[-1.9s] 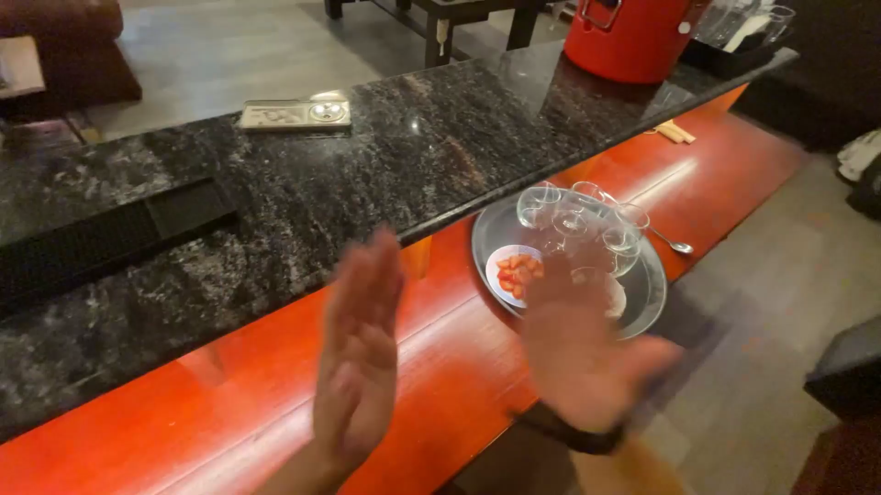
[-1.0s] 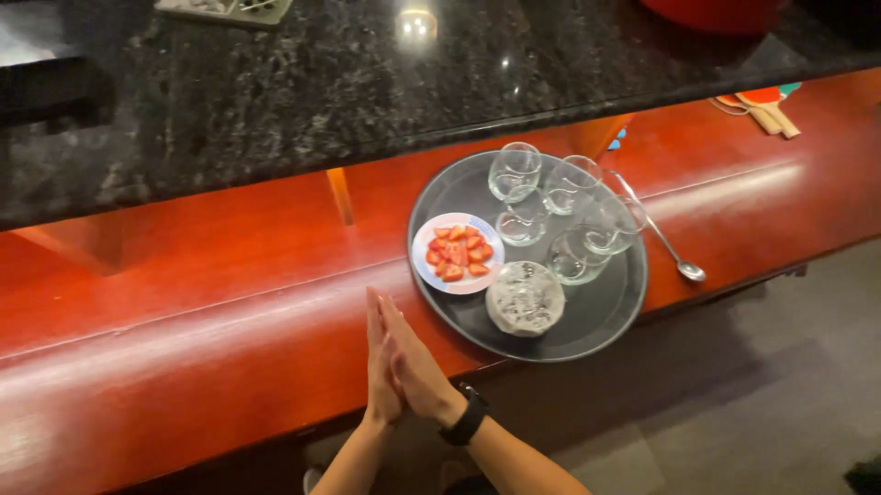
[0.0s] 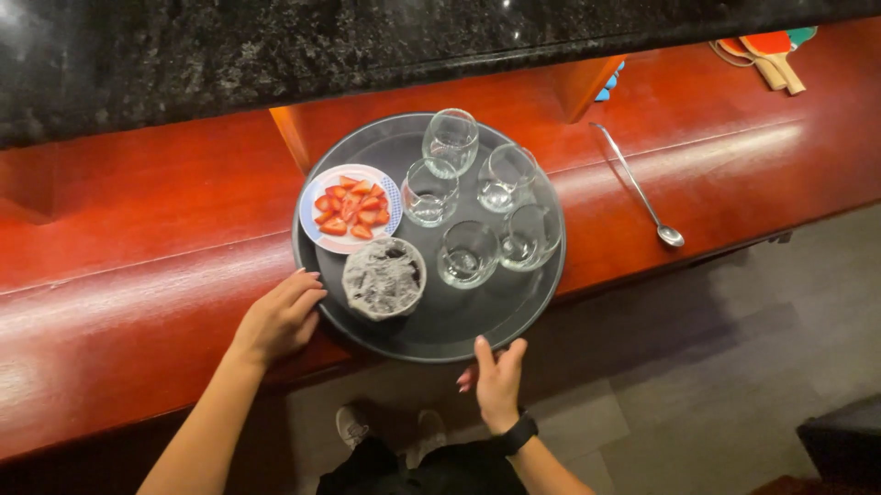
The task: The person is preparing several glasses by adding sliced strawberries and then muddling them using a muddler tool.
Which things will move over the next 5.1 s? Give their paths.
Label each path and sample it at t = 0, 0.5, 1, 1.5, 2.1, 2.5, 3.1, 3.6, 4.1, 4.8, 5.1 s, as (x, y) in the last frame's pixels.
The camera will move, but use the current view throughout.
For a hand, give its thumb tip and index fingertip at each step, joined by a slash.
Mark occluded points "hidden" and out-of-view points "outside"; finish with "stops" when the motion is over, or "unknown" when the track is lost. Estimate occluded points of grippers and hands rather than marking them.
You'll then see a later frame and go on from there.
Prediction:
round dark serving tray: (429, 238) (408, 263) (408, 263) (408, 263) (408, 263) (408, 263) (408, 263) (408, 263) (421, 259) (457, 212) (457, 212)
small patterned plate for strawberries: (351, 209) (331, 213) stops
bowl of ice: (384, 278) (423, 243) stops
clear glass tumbler: (468, 254) (421, 290) (261, 308) outside outside stops
clear glass tumbler: (529, 237) (497, 287) (470, 302) (45, 292) (64, 290) stops
clear glass tumbler: (429, 193) (410, 217) (410, 217) (410, 217) (410, 217) (426, 217) (141, 321) (159, 292) stops
clear glass tumbler: (505, 177) (498, 221) (498, 221) (498, 221) (498, 221) (498, 225) (204, 241) (220, 249) stops
clear glass tumbler: (450, 143) (447, 171) (447, 171) (447, 171) (447, 171) (447, 171) (447, 171) (447, 171) (452, 174) (301, 262) (293, 241)
left hand: (317, 306)/(325, 293) (416, 348)/(387, 257) (279, 355)/(210, 239) outside (182, 352)/(174, 264) (428, 252)/(419, 189) (158, 351)/(120, 282) (172, 338)/(142, 259) (317, 332)/(313, 338) (312, 354)/(301, 351) (244, 341)/(248, 321)
right hand: (483, 337)/(501, 350) (484, 359)/(518, 337) (443, 336)/(473, 263) (6, 331)/(11, 257) (193, 256)/(217, 189) (474, 243)/(510, 185) (203, 275)/(172, 207) (279, 231)/(280, 168) (437, 187)/(450, 138) (297, 289)/(279, 239) (286, 270)/(274, 217)

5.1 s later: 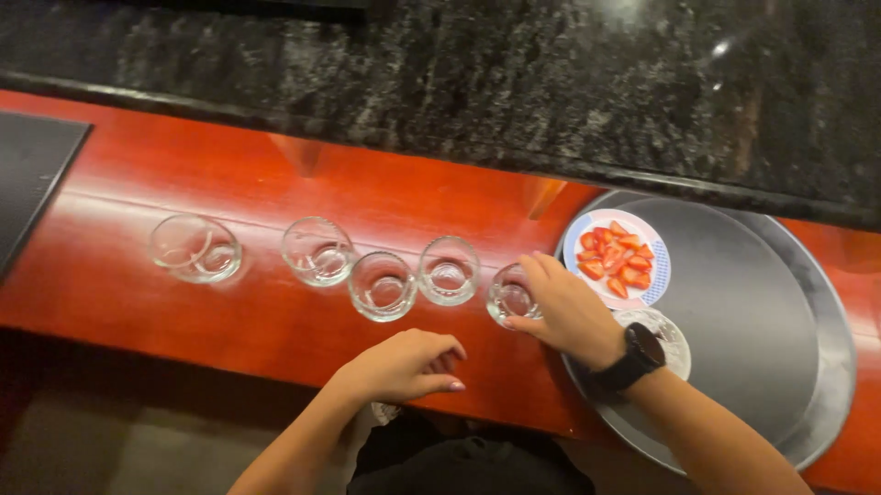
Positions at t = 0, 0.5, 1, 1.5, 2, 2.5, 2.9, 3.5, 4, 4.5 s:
small patterned plate for strawberries: (615, 258) (615, 258) (615, 258) (615, 258) (615, 258) (611, 261) (666, 258) (536, 374) (113, 263) (94, 215)
black muddler: hidden hidden hidden (199, 272) (746, 388) (677, 281) (756, 296) (691, 413) (196, 285) (92, 209)
left hand: (459, 391)/(460, 365) (108, 239)/(118, 234) (154, 76)/(158, 63) (148, 299)/(174, 277) (507, 418)/(527, 413) (582, 296)/(565, 278) (616, 282)/(613, 270) (483, 427)/(517, 359) (85, 326)/(109, 268) (61, 263)/(102, 199)
right hand: (505, 327)/(515, 270) (338, 327)/(337, 302) (309, 359)/(315, 363) (166, 311)/(148, 263) (704, 381)/(715, 378) (648, 275)/(673, 269) (714, 281)/(748, 282) (632, 383)/(667, 387) (157, 265)/(181, 247) (54, 194)/(76, 196)

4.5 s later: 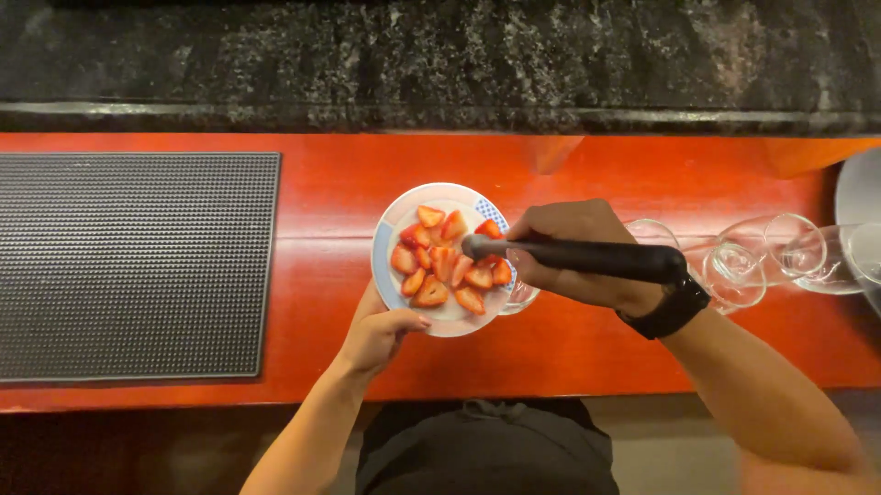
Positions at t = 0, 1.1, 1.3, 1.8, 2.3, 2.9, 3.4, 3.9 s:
small patterned plate for strawberries: (445, 258) (433, 253) (440, 242) (435, 231) (433, 230) (423, 227) (433, 226) (590, 239)
black muddler: (574, 256) (613, 246) (581, 248) (595, 249) (593, 248) (637, 231) (663, 225) (853, 246)
left hand: (435, 319)/(424, 237) (410, 308)/(413, 237) (422, 301)/(422, 226) (422, 290)/(416, 213) (421, 291)/(414, 211) (413, 285)/(408, 213) (420, 284)/(420, 221) (577, 298)/(562, 240)
right hand: (512, 247)/(509, 243) (539, 244)/(530, 236) (519, 247)/(508, 242) (527, 246)/(518, 241) (526, 243)/(517, 237) (552, 232)/(547, 231) (578, 219)/(572, 213) (751, 242)/(734, 227)

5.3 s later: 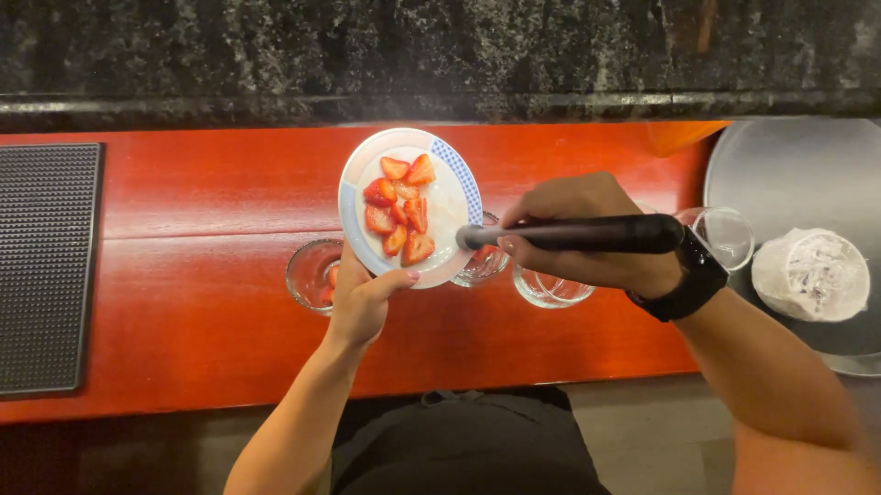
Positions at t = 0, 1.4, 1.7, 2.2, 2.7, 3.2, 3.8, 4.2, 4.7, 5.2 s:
small patterned plate for strawberries: (410, 208) (533, 215) (524, 207) (518, 212) (524, 214) (583, 211) (607, 199) (593, 192) stops
black muddler: (570, 235) (675, 279) (722, 273) (728, 273) (672, 267) (788, 245) (795, 227) (792, 226) (778, 232) (845, 230)
left hand: (425, 279)/(384, 205) (526, 283)/(507, 212) (519, 274)/(496, 207) (513, 277)/(488, 211) (519, 278)/(495, 213) (562, 271)/(549, 214) (590, 259)/(576, 200) (581, 251)/(563, 186) (591, 254)/(571, 189) (593, 249)/(570, 186)
right hand: (507, 237)/(504, 236) (608, 278)/(593, 259) (640, 268)/(627, 258) (646, 263)/(640, 254) (600, 255)/(591, 238) (690, 226)/(689, 211) (723, 213)/(721, 199) (724, 223)/(721, 215) (711, 218)/(703, 205) (746, 223)/(742, 219)

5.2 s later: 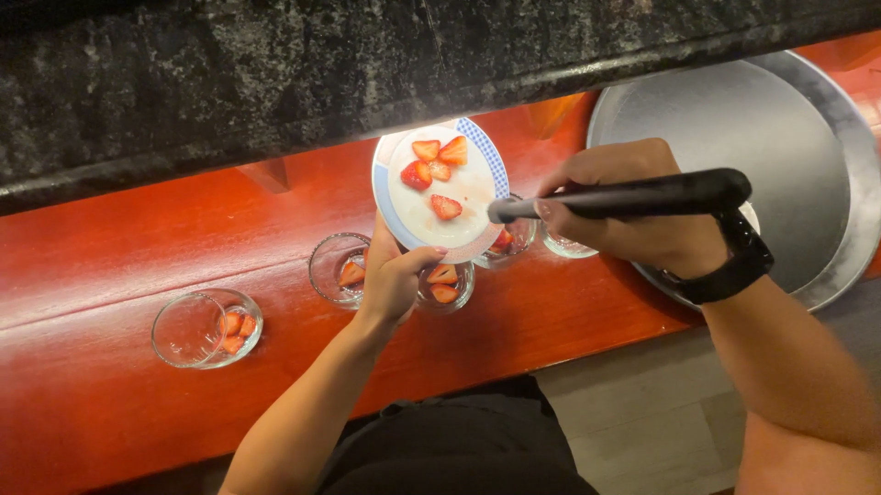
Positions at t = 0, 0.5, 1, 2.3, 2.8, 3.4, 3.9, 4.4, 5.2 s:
small patterned plate for strawberries: (440, 190) (442, 191) (442, 192) (536, 183) (536, 178) (538, 176) (545, 171) (556, 171) (542, 174)
black muddler: (619, 198) (583, 205) (591, 209) (718, 186) (718, 203) (689, 224) (742, 182) (723, 185) (709, 174)
left hand: (445, 252)/(416, 192) (442, 252)/(413, 190) (444, 254)/(414, 190) (506, 245)/(509, 181) (514, 239)/(509, 174) (520, 234)/(514, 173) (528, 233)/(520, 158) (538, 233)/(534, 157) (523, 234)/(516, 170)
right hand: (532, 207)/(535, 203) (514, 215)/(515, 203) (518, 213)/(520, 207) (641, 165)/(641, 155) (640, 186)/(647, 177) (620, 209)/(619, 199) (667, 169)/(659, 181) (647, 166)/(646, 155) (633, 163)/(636, 159)

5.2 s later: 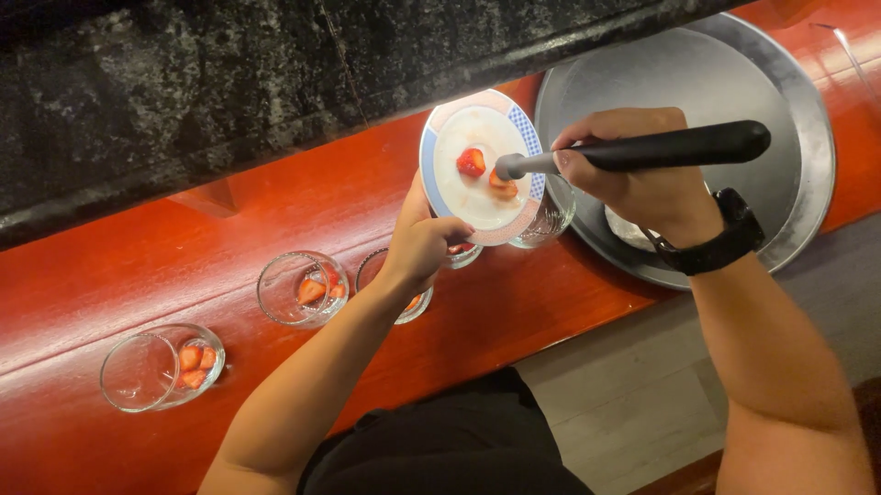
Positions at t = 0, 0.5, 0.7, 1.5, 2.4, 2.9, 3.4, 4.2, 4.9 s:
small patterned plate for strawberries: (482, 168) (480, 161) (474, 160) (334, 223) (334, 223) (318, 227) (317, 226) (327, 221) (243, 358)
black muddler: (632, 153) (638, 167) (631, 168) (513, 199) (464, 221) (460, 230) (462, 212) (443, 232) (486, 311)
left hand: (470, 231)/(457, 166) (470, 224)/(457, 152) (462, 220)/(448, 147) (314, 296)/(312, 200) (319, 295)/(313, 210) (309, 297)/(292, 211) (311, 297)/(293, 210) (323, 288)/(284, 205) (205, 438)/(201, 348)
right hand: (557, 150)/(562, 145) (581, 175)/(582, 183) (581, 179)/(581, 192) (430, 203)/(432, 188) (399, 256)/(394, 235) (390, 248)/(386, 232) (391, 223)/(391, 211) (392, 268)/(379, 259) (467, 352)/(445, 302)

